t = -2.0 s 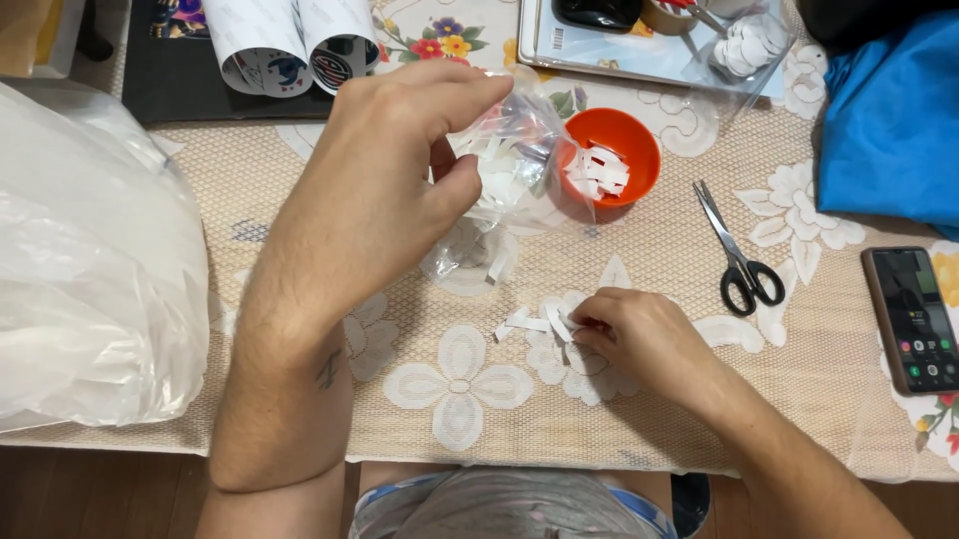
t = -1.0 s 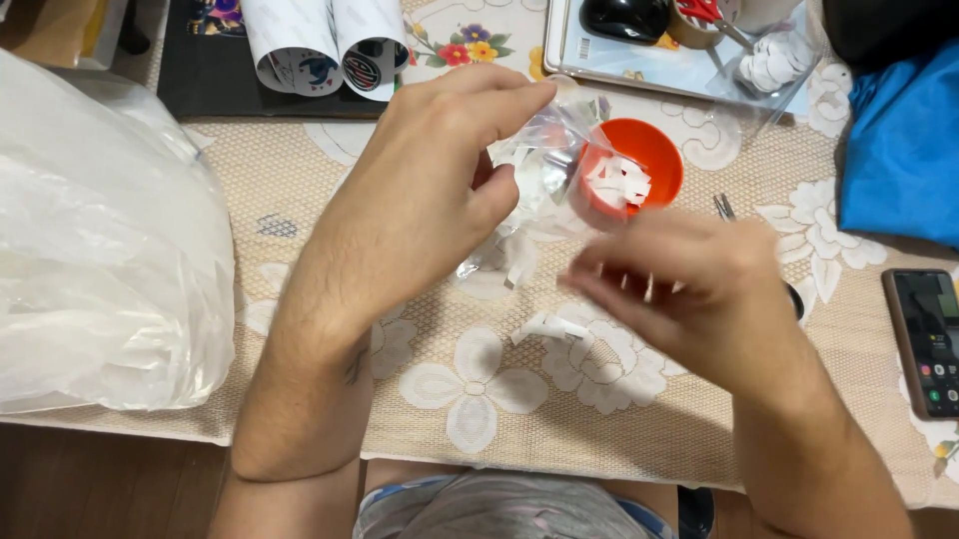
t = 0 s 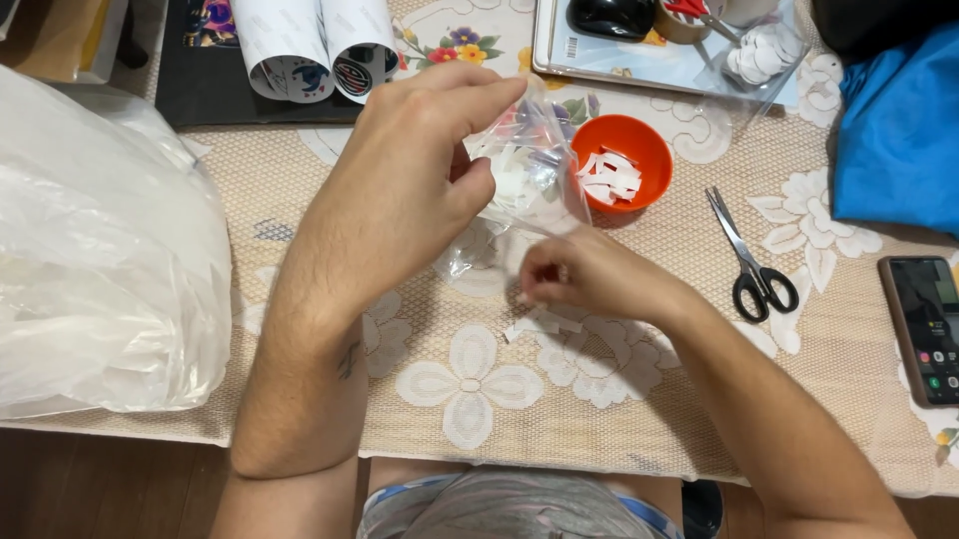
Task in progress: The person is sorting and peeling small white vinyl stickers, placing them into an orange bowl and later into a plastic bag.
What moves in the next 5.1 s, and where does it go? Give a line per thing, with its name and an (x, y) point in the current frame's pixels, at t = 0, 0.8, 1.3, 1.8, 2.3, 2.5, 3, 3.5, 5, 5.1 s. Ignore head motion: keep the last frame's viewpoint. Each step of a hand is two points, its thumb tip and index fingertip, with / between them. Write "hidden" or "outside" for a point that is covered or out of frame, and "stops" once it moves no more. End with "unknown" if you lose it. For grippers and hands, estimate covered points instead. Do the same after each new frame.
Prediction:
clear plastic bag of white scraps: (520, 183) (519, 185) (520, 185) (503, 212) (520, 163) (531, 149) (452, 176) stops
left hand: (467, 161)/(528, 83) (469, 164)/(529, 87) (461, 171)/(532, 97) (473, 183)/(552, 115) (483, 158)/(555, 82) (472, 164)/(558, 82) (311, 121)/outside (344, 228)/(372, 207) (390, 230)/(397, 227) (388, 228)/(394, 225)
right hand: (525, 302)/(531, 302) (556, 335)/(563, 335) (535, 319)/(526, 337) (531, 174)/(539, 188) (494, 186)/(492, 227) (479, 201)/(476, 233) (620, 29)/(627, 9) (533, 5)/(529, 11) unknown

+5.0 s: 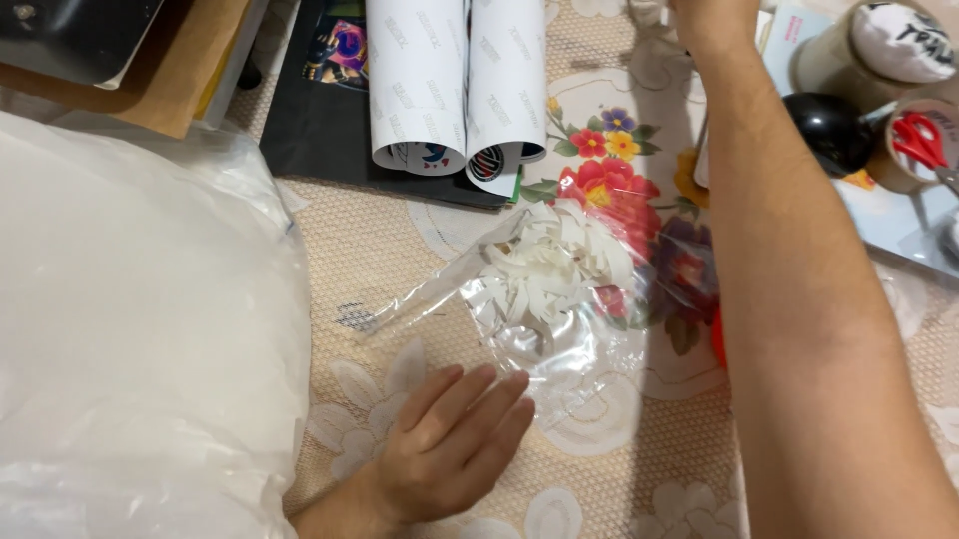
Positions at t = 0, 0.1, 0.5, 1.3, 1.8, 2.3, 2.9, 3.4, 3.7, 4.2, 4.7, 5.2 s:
bunch of white paper strips: hidden hidden (677, 377) (675, 450) stops
white paper strip: hidden hidden hidden hidden hidden hidden hidden hidden hidden (907, 357) (809, 528) hidden
left hand: (522, 418)/(528, 409) (519, 414)/(526, 409) (532, 406)/(544, 403) (604, 150)/(606, 148) (736, 344)/(748, 359) (740, 79)/(724, 74) (744, 35)/(737, 38) unknown

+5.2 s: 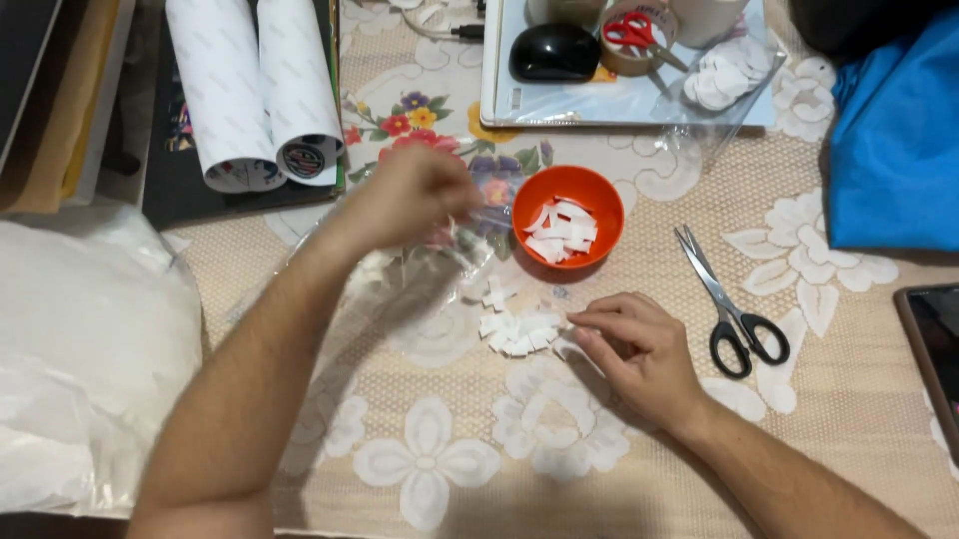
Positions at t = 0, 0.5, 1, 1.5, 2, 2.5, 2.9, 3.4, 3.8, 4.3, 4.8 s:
white paper strip: hidden hidden hidden hidden (563, 340) (567, 339) (582, 377) stops
left hand: (473, 210)/(483, 216) (397, 14)/(407, 26) (428, 14)/(422, 12) outside (554, 365)/(579, 329) (552, 356)/(568, 313) (437, 91)/(447, 101) (459, 33)/(449, 20) (461, 7)/outside (463, 7)/(450, 3) (453, 14)/(442, 7)
right hand: (575, 329)/(570, 316) (578, 325)/(571, 320) (574, 322)/(569, 313) (576, 318)/(571, 313) (590, 315)/(585, 317) (596, 312)/(584, 304) (593, 321)/(582, 315) (592, 339)/(585, 333) stops

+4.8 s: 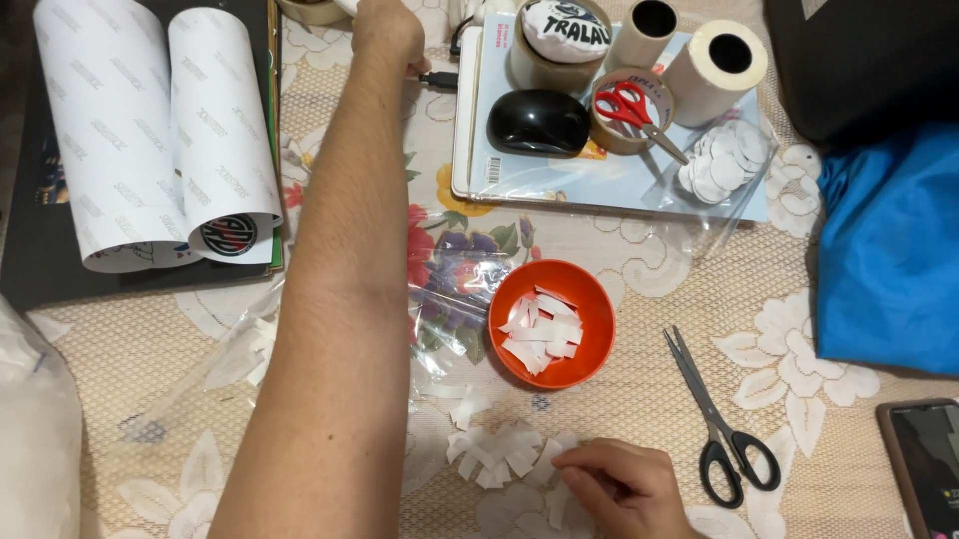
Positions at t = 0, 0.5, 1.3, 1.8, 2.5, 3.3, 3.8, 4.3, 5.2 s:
small bunch of white paper strips: hidden hidden outside outside outside (459, 507) (462, 514) (471, 533) (437, 500)
left hand: (416, 55)/(403, 45) (420, 35)/(408, 36) outside/(519, 534) outside outside/(503, 520) (450, 506)/(468, 462) (453, 497)/(478, 475) (454, 500)/(494, 495) (421, 488)/(452, 451)
right hand: (565, 472)/(558, 464) (564, 473)/(552, 463) outside/(516, 503) outside (569, 515)/(555, 504) (553, 478)/(540, 467) (568, 491)/(560, 491) (510, 536)/(492, 529) (522, 469)/(524, 447)

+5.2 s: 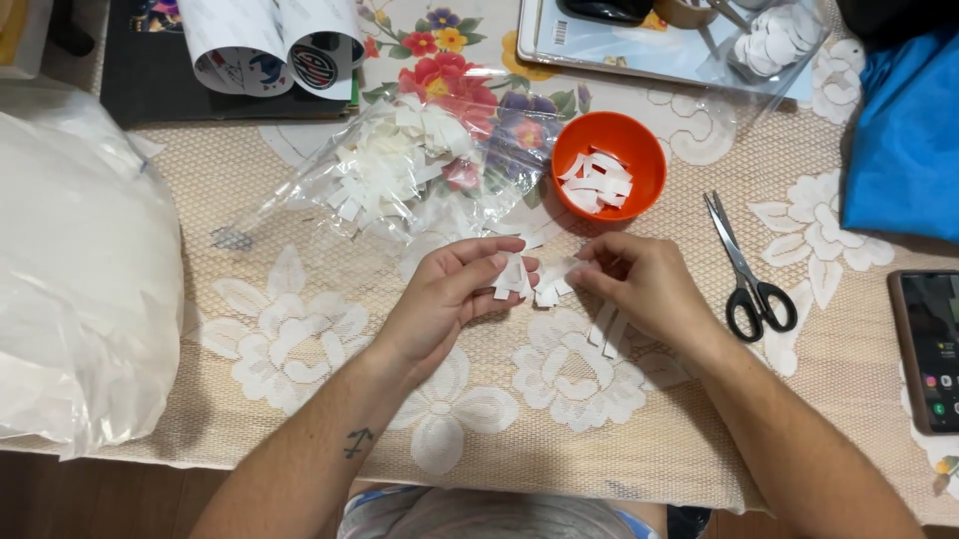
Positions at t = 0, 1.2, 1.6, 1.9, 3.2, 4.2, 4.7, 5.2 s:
bunch of white paper strips: (553, 281) (532, 280) (533, 290) (537, 302) (491, 270) (482, 271) (454, 238) (469, 257)
small bunch of white paper strips: (511, 279) (486, 247) (484, 246) (506, 276) hidden hidden hidden hidden
left hand: (502, 259)/(522, 245) (481, 241)/(493, 219) (478, 233)/(493, 217) (497, 241)/(525, 249) (475, 238)/(510, 238) (470, 229)/(500, 232) (425, 202)/(460, 197) (449, 221)/(479, 219)
right hand: (575, 281)/(577, 266) (549, 289)/(555, 255) (537, 284)/(531, 275) (544, 299)/(541, 283) (562, 239)/(556, 221) (497, 262)/(490, 238) (501, 248)/(495, 218) (498, 258)/(485, 243)

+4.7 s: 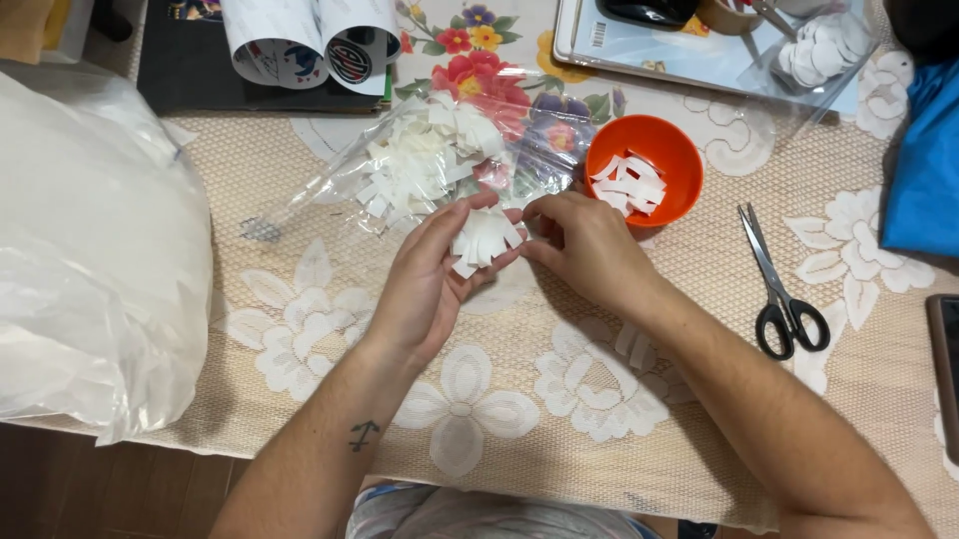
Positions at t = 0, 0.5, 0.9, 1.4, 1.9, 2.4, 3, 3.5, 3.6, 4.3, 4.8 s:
clear plastic bag of white scraps: (437, 160) (437, 160) (437, 160) (437, 160) (437, 160) (437, 160) (437, 160) (437, 160) (437, 160) (430, 179) (474, 216)
bunch of white paper strips: (485, 241) (499, 260) (525, 279) (534, 283) (550, 314) (551, 307) (564, 326) (567, 332) (560, 321) (573, 311) (609, 355)
left hand: (461, 204)/(493, 200) (482, 223)/(510, 222) (521, 250)/(543, 244) (531, 260)/(547, 250) (546, 273)/(575, 281) (543, 284)/(566, 261) (565, 294)/(572, 249) (575, 285)/(565, 242) (552, 269)/(542, 235) (279, 251)/(297, 216) (479, 353)/(472, 358)
right hand: (530, 252)/(525, 221) (533, 264)/(521, 249) (649, 289)/(645, 262) (632, 330)/(629, 312) (562, 295)/(564, 278) (564, 311)/(582, 277) (558, 315)/(571, 261) (561, 314)/(565, 295) (566, 312)/(568, 293) (578, 305)/(580, 288) (602, 345)/(602, 326)

